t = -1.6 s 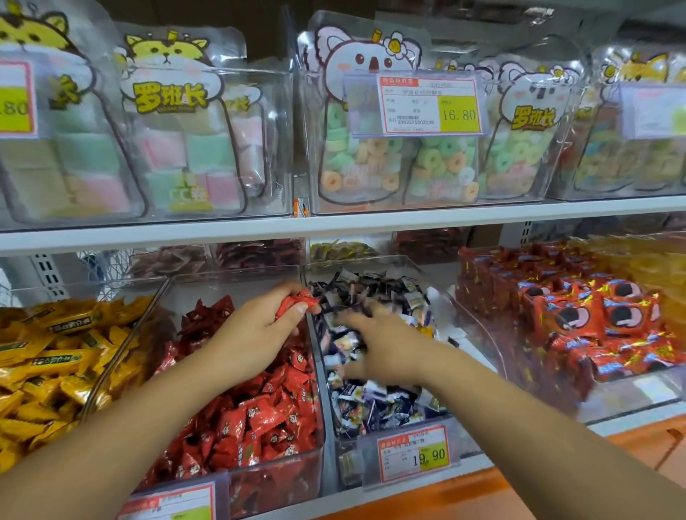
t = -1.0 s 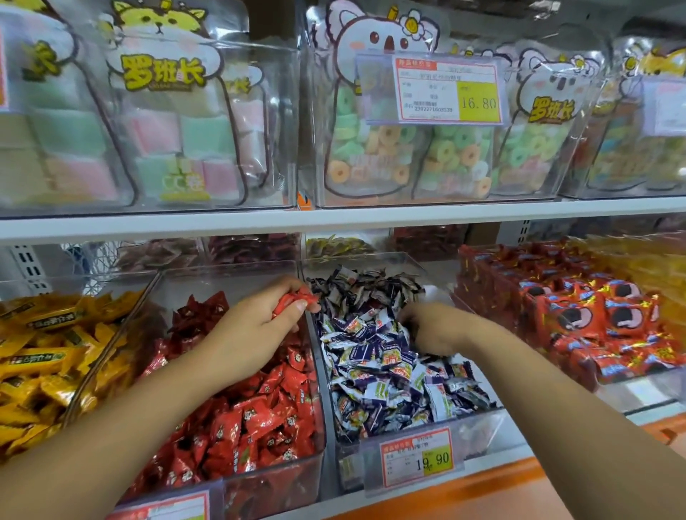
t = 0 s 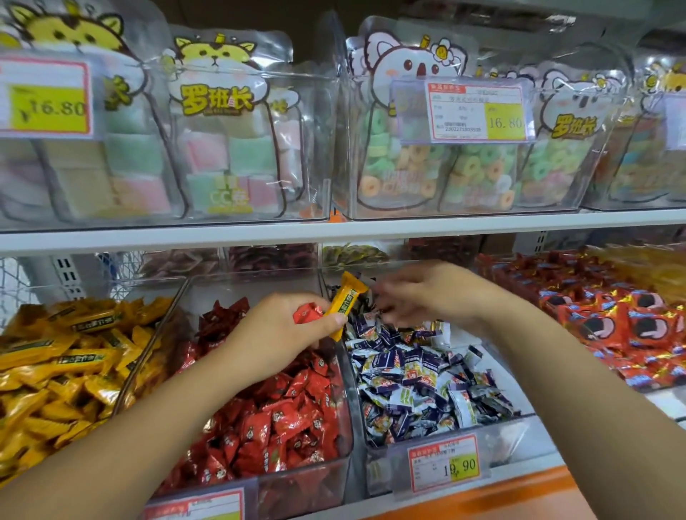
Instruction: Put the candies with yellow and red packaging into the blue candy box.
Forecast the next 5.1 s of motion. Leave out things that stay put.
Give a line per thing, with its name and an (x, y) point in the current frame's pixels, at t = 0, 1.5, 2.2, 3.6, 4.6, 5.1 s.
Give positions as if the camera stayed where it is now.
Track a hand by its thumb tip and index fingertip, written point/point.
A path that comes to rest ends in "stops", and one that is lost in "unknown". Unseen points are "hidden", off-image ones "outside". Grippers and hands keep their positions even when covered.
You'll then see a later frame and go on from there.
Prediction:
red wrapped candy: (308, 313) (292, 311) (296, 309) (10, 312) hidden hidden
yellow wrapped candy: (345, 303) (329, 296) (334, 294) (113, 296) hidden hidden
yellow wrapped candy: hidden (421, 297) (437, 291) (180, 274) hidden hidden
yellow wrapped candy: hidden (404, 334) (404, 334) (138, 326) hidden hidden
left hand: (345, 314)/(340, 324) (329, 308)/(327, 314) (332, 305)/(328, 314) (69, 304)/(71, 304) (316, 317)/(318, 279) (350, 321)/(362, 313)
right hand: (382, 289)/(374, 291) (416, 312)/(418, 288) (420, 295)/(420, 288) (130, 297)/(132, 302) (399, 346)/(388, 330) (404, 334)/(403, 321)

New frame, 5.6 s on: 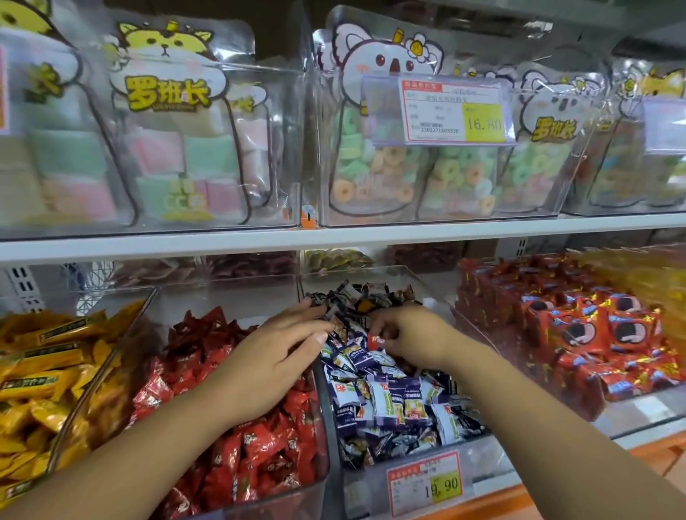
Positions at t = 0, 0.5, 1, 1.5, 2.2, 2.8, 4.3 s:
red wrapped candy: (375, 341) (399, 351) (390, 312) hidden hidden hidden hidden
yellow wrapped candy: hidden hidden hidden hidden hidden (387, 310) (304, 324)
left hand: (324, 336)/(342, 322) (328, 348)/(344, 323) (329, 383)/(349, 340) (328, 382)/(348, 341) (328, 383)/(348, 344) (331, 374)/(347, 337) (323, 323)/(325, 324)
right hand: (383, 340)/(368, 331) (410, 354)/(415, 362) (373, 335)/(396, 328) (361, 279)/(351, 276) (372, 328)/(372, 314) (374, 292)/(391, 301) (375, 308)/(373, 309)

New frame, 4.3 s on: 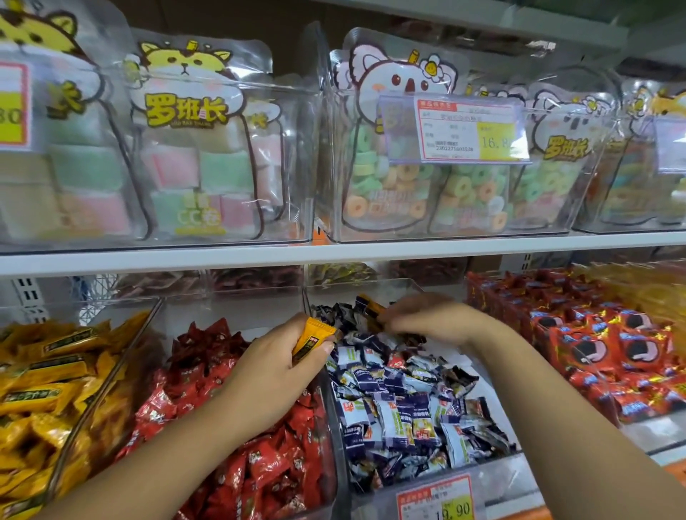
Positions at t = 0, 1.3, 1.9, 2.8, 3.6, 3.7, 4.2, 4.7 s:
yellow wrapped candy: (311, 339) (319, 324) (284, 311) (298, 308) (302, 305) (291, 297) (276, 307) (250, 298)
yellow wrapped candy: (371, 307) (341, 327) (300, 317) (313, 314) (318, 315) (308, 305) (295, 316) (270, 308)
yellow wrapped candy: hidden hidden hidden (390, 324) (332, 305) (323, 294) (306, 304) (281, 297)
yellow wrapped candy: hidden (385, 363) (385, 363) (385, 363) (373, 356) (392, 334) (381, 322) (368, 294)
left hand: (331, 338)/(332, 339) (359, 338)/(340, 326) (315, 316)/(296, 329) (334, 316)/(308, 324) (338, 325)/(336, 300) (329, 315)/(327, 289) (310, 323)/(311, 306) (276, 322)/(273, 302)
right hand: (382, 322)/(379, 323) (343, 308)/(345, 312) (376, 342)/(369, 337) (380, 294)/(382, 290) (376, 373)/(368, 349) (387, 330)/(379, 320) (376, 331)/(383, 323) (353, 301)/(351, 286)

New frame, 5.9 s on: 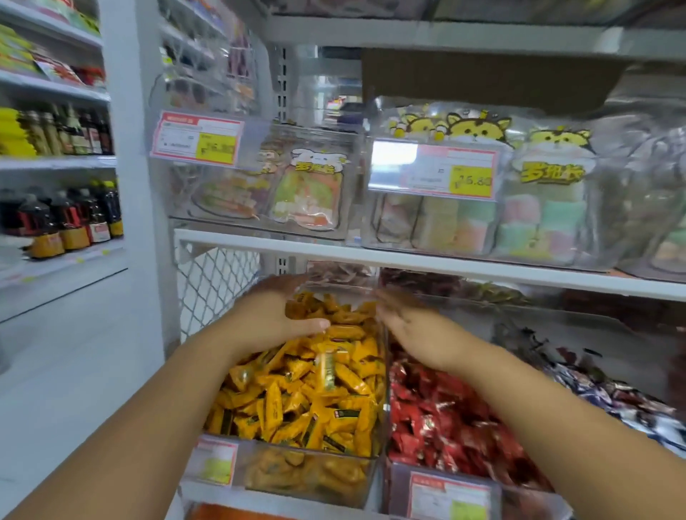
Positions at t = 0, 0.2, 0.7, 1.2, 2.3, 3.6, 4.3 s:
red wrapped candy: hidden hidden hidden (581, 359) (616, 360) (560, 350) (532, 352)
red wrapped candy: hidden hidden hidden (645, 402) (645, 402) (645, 402) (624, 399)
left hand: (331, 326)/(312, 272) (411, 319)/(381, 281) (569, 369)/(555, 335) (565, 360)/(559, 347) (585, 364)/(572, 330) (575, 357)/(590, 355) (526, 321)/(546, 341)
right hand: (375, 307)/(369, 283) (495, 322)/(467, 305) (633, 394)/(597, 376) (603, 339)/(578, 336) (631, 367)/(613, 350) (657, 366)/(629, 352) (638, 404)/(625, 387)

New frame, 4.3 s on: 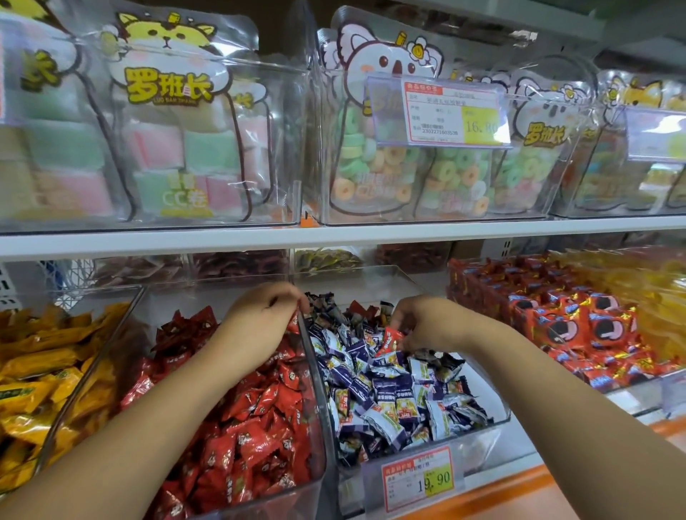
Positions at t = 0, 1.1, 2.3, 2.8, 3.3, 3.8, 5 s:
red wrapped candy: (390, 342) (387, 312) hidden hidden hidden hidden hidden
red wrapped candy: hidden hidden hidden (350, 309) (360, 287) (359, 289) (389, 315)
left hand: (288, 289)/(308, 306) (340, 314)/(335, 296) (265, 306)/(275, 281) (314, 343)/(332, 312) (314, 373)/(331, 324) (315, 374)/(332, 322) (316, 404)/(328, 331)
right hand: (399, 343)/(391, 330) (367, 323)/(373, 318) (358, 271)/(346, 271) (348, 316)/(355, 315) (363, 299)/(363, 296) (361, 305)/(360, 297) (398, 316)/(384, 306)

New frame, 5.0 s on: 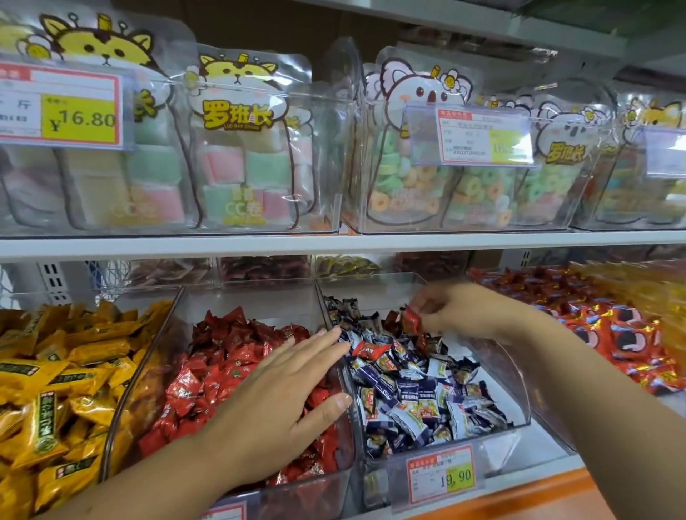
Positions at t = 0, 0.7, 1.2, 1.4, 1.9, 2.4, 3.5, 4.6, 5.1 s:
red wrapped candy: (412, 319) (371, 294) hidden hidden hidden hidden hidden hidden hidden
yellow wrapped candy: hidden hidden hidden hidden hidden (382, 317) (313, 321) (308, 330) (310, 334)
red wrapped candy: hidden hidden hidden hidden hidden hidden (413, 290) (391, 298) (406, 312)
red wrapped candy: hidden hidden hidden hidden hidden hidden hidden (395, 327) (393, 399)
left hand: (349, 397)/(357, 332) (353, 398)/(360, 333) (348, 399)/(357, 335) (347, 398)/(356, 335) (350, 398)/(359, 336) (350, 395)/(357, 333) (329, 330)/(329, 311) (327, 327)/(328, 314) (327, 334)/(332, 318)
right hand: (421, 321)/(407, 311) (350, 304)/(346, 291) (331, 324)/(321, 308) (374, 294)/(358, 297) (399, 329)/(387, 325) (380, 318)/(372, 315) (418, 299)/(407, 295) (387, 312)/(378, 300) (399, 318)/(393, 319)

